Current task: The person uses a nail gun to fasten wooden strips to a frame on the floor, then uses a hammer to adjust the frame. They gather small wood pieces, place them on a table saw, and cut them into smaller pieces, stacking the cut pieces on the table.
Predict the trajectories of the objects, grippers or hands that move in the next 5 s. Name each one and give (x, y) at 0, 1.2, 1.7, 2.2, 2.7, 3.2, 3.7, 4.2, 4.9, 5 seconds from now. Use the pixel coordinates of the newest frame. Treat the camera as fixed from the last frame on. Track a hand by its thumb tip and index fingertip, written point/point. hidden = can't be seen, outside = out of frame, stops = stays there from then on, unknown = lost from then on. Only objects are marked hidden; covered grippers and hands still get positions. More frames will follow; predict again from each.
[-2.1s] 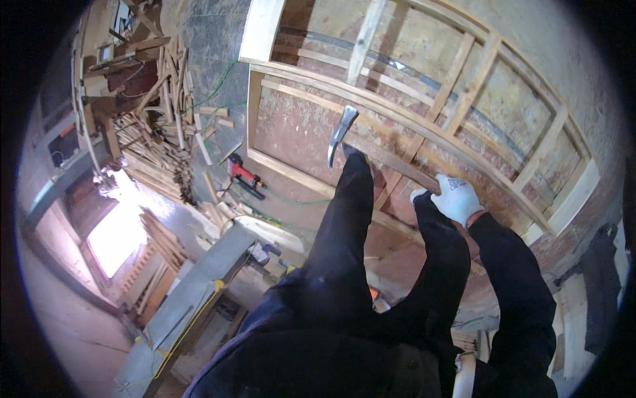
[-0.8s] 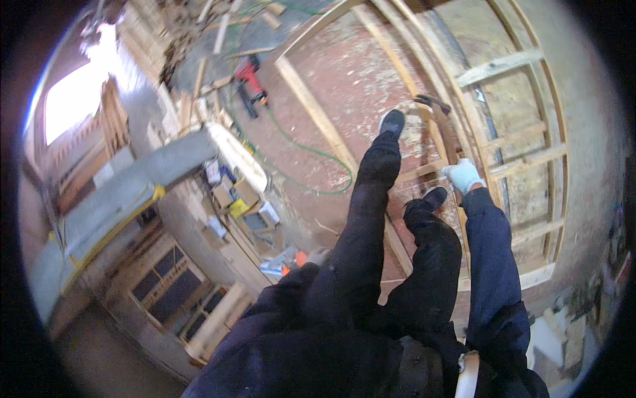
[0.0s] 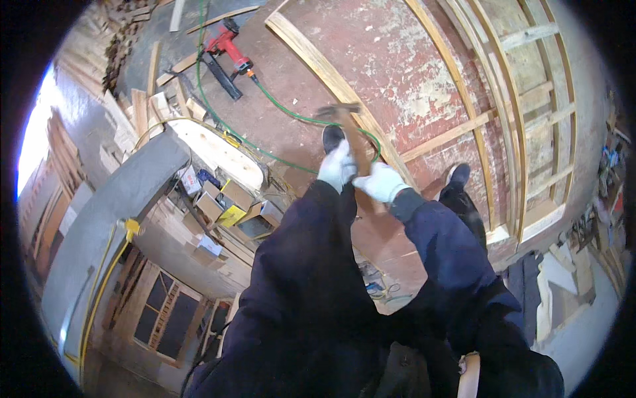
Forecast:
claw hammer with wooden handle: (355, 144) (265, 142) stops
large wooden frame: (467, 129) (457, 128) (601, 97) hidden hidden hidden hidden hidden (607, 94) hidden
left hand: (344, 142)/(351, 147) (376, 197)/(375, 182) unknown
right hand: (356, 180)/(368, 175) (448, 229)/(450, 227) (618, 272)/(618, 265) unknown

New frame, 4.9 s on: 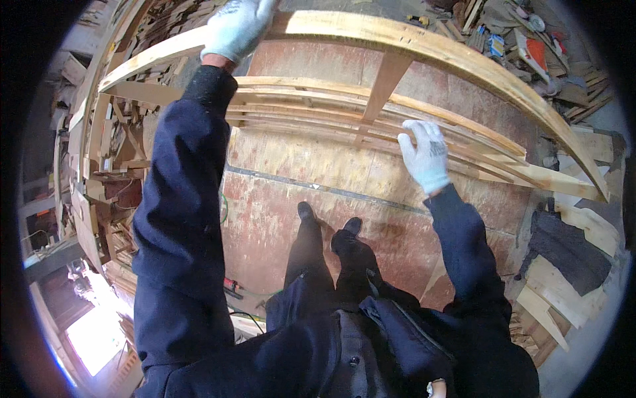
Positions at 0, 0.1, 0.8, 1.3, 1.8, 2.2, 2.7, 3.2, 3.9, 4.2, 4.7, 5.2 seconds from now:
large wooden frame: (358, 99) (351, 98) (348, 99) (322, 87) stops
left hand: (275, 6)/(266, 7) (264, 3)/(257, 19) (266, 12)/(270, 2) (288, 263)/(288, 255) (235, 283)/(239, 278) (190, 270)/(198, 267) (146, 242)/(150, 238) (111, 212)/(114, 210) (81, 217)/(83, 221) stops
right hand: (402, 136)/(407, 125) (402, 126)/(411, 120) (398, 147)/(410, 129) (378, 234)/(386, 233) (255, 282)/(259, 279) (205, 273)/(213, 269) (139, 212)/(147, 209) (117, 184)/(122, 182) (84, 178)/(87, 179) (75, 168)/(78, 170) (71, 181)/(73, 181) (71, 195)/(73, 196)

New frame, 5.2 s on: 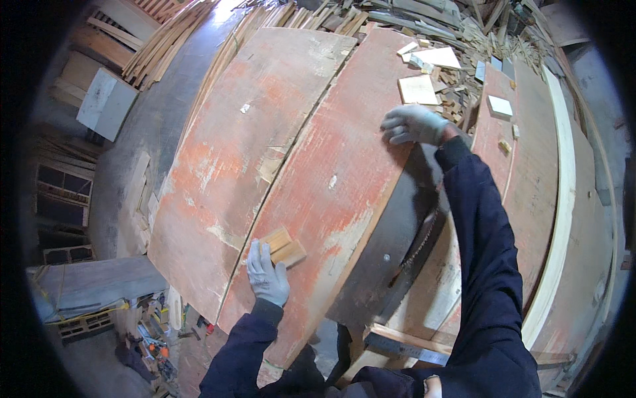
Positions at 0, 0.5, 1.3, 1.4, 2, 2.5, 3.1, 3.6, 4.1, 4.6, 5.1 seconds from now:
small wooden block: (275, 241) (277, 240) (272, 260) (271, 263) (267, 279) (267, 279) hidden hidden hidden hidden hidden
small wooden block: (289, 255) (292, 252) (286, 275) (286, 278) (282, 296) (282, 296) hidden hidden hidden hidden hidden
long wooden strip: hidden hidden hidden hidden (278, 270) (278, 270) (278, 270) (281, 267) (287, 275) (270, 281) (235, 276)
medium wooden strip: hidden hidden hidden hidden (292, 258) (292, 258) (292, 258) (292, 258) (291, 247) (285, 253) (284, 276)
left hand: (278, 264)/(264, 244) (284, 263)/(266, 243) (270, 262)/(265, 244) (260, 287)/(252, 269) (248, 370)/(249, 366) (247, 339)/(252, 337) (266, 300)/(267, 295) (277, 270)/(277, 261) (276, 276)/(275, 268) (258, 278)/(258, 271) (205, 286)/(205, 278)
right hand: (395, 110)/(387, 116) (447, 111)/(444, 108) (300, 263)/(305, 245) (300, 269)/(307, 251) (209, 285)/(209, 271) (213, 292)/(206, 279) (222, 317)/(216, 308) (294, 280)/(300, 274) (302, 275)/(310, 275) (289, 278)/(299, 274) (290, 286)/(283, 281)

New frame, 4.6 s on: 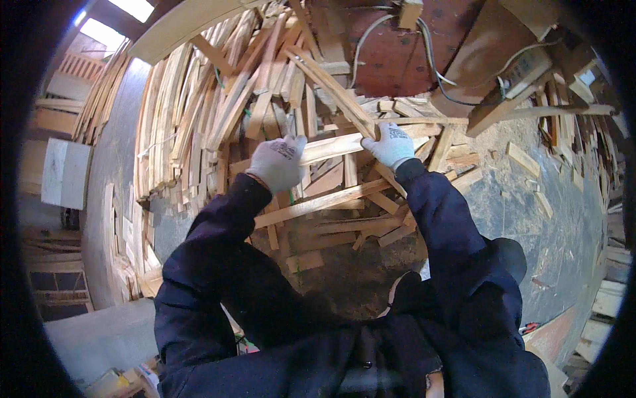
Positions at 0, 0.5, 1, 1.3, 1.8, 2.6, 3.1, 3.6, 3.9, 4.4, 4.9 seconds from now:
long wooden strip: (333, 147) (246, 179) (229, 144) (301, 125) (306, 129) (301, 123) (305, 127) (302, 135) (307, 139) (302, 127) (298, 126)
medium wooden strip: (333, 92) (355, 121) (342, 110) (349, 118) (325, 135) (319, 145) (325, 139) (316, 146) (322, 149) (315, 134) (311, 122)
shorter pale wooden strip: (441, 147) (441, 147) (441, 147) (441, 147) (441, 147) (436, 161) (391, 162) (319, 149) (324, 150) (326, 157) (324, 167)
left hand: (303, 164)/(296, 146) (184, 250)/(179, 221) (213, 242)/(221, 229) (304, 150)/(333, 150) (316, 148)/(333, 144) (312, 152)/(325, 160) (326, 156)/(336, 158) (308, 146)/(328, 144) (311, 144)/(329, 143) (321, 151)/(331, 148) (316, 168)/(326, 163)
right hand: (363, 140)/(377, 131) (379, 130)/(357, 142) (368, 124)/(353, 133) (362, 128)/(356, 132) (339, 177)/(343, 154) (414, 186)/(439, 179) (387, 159)/(395, 156) (329, 171)/(338, 151) (332, 162)/(341, 145) (329, 165)/(344, 151) (350, 166)/(338, 137)

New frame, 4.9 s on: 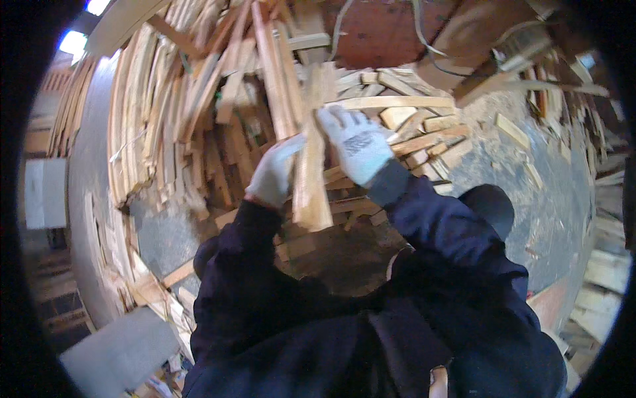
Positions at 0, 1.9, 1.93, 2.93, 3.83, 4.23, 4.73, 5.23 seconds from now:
long wooden strip: (278, 104) (296, 126) (295, 126) (273, 163) (275, 173) (284, 127) (283, 158) hidden
medium wooden strip: (292, 99) (311, 135) (309, 135) (284, 170) (294, 150) (299, 140) (307, 190) hidden
shorter pale wooden strip: (315, 149) (350, 161) (349, 156) (323, 158) (289, 177) (307, 144) (321, 199) hidden
short wood piece with dark knot: hidden hidden hidden hidden (328, 146) (329, 133) (351, 221) hidden
left hand: (302, 150)/(312, 144) (318, 165)/(327, 163) (315, 163)/(323, 163) (280, 140)/(290, 146) (269, 150)/(280, 146) (306, 150)/(313, 144) (344, 259)/(338, 240) unknown
right hand: (339, 144)/(324, 113) (323, 135)/(334, 137) (338, 129)/(346, 131) (434, 130)/(439, 122) (304, 119)/(298, 125) (312, 148)/(317, 148) (348, 247)/(357, 226) unknown

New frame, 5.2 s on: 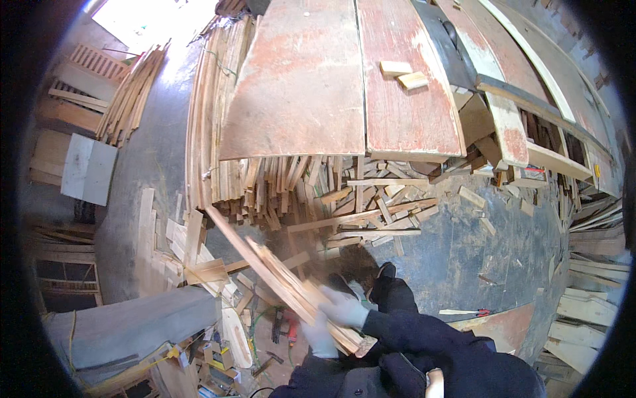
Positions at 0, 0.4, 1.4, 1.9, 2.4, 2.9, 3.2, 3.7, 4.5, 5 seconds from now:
long wooden strip: (273, 279) (256, 185) (348, 106) (425, 42) (445, 54) (447, 64) (442, 62) (451, 56) stops
medium wooden strip: (288, 282) (278, 191) (374, 112) (441, 45) (449, 53) (452, 62) (446, 59) (453, 53) stops
shorter pale wooden strip: (298, 285) (295, 193) (394, 116) (454, 46) (458, 52) (462, 63) (454, 57) (462, 51) stops
short wood piece with dark knot: (314, 293) (322, 206) (420, 96) stops
left hand: (322, 308)/(311, 298) (340, 243)/(318, 225) (437, 143)/(435, 145) (501, 79)/(485, 74) (453, 67)/(444, 43) (440, 67)/(440, 47) (433, 65)/(431, 43) (440, 64)/(438, 40) stops
right hand: (322, 303)/(323, 286) (341, 231)/(338, 197) (455, 178)/(456, 136) (501, 76)/(495, 57) (494, 87)/(486, 65) (512, 86)/(509, 80) (505, 72)/(500, 69) (506, 58)/(492, 56) stops

